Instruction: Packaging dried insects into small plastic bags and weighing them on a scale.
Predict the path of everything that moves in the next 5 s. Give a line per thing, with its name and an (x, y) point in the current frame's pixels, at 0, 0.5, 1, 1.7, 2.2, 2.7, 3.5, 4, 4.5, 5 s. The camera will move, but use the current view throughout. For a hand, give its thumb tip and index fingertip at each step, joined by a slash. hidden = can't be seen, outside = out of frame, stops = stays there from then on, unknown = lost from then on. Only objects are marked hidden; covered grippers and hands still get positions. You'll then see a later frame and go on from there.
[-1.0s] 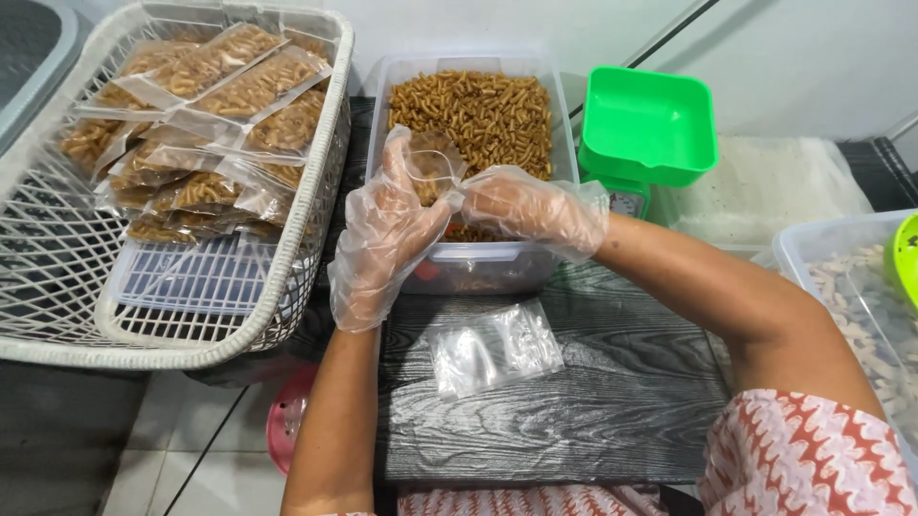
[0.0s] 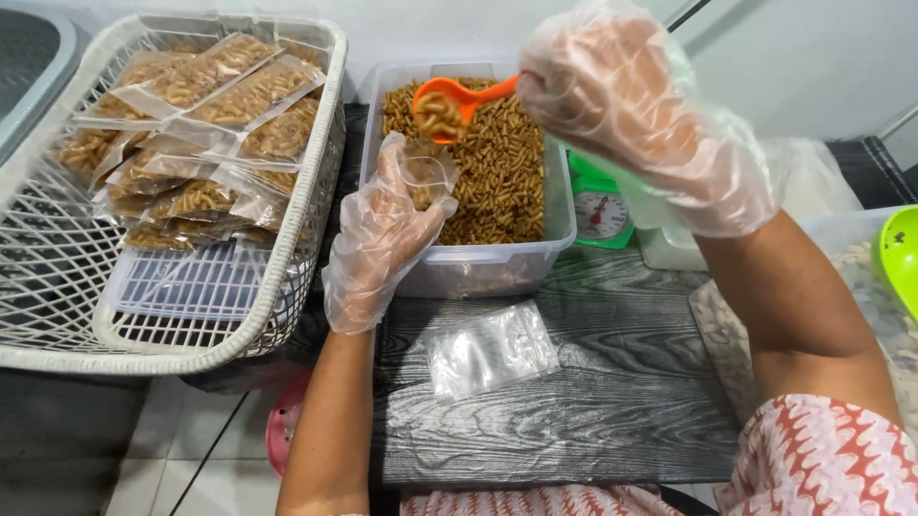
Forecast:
orange plastic scoop: (453, 105) (466, 108) (467, 271) stops
small clear plastic bag of dried insects: (426, 178) (428, 175) (431, 182) (472, 185) (440, 184) (443, 195) (449, 201) (449, 204) (451, 207) (456, 210)
left hand: (406, 183)/(406, 140) (385, 173)/(404, 143) (458, 201)/(405, 133) (488, 229)/(436, 146) (478, 193)/(447, 151) (468, 189)/(461, 174) (449, 195)/(432, 181) (452, 195)/(443, 195) (456, 198)/(454, 205) (466, 202)/(457, 209)
right hand: (586, 51)/(592, 56) (595, 104)/(579, 102) (473, 179)/(470, 162) (477, 132)/(475, 143) (463, 142)/(467, 153) (446, 200)/(452, 112) (461, 201)/(453, 148) (461, 201)/(456, 150) (457, 211)/(457, 157) (455, 201)/(455, 160)

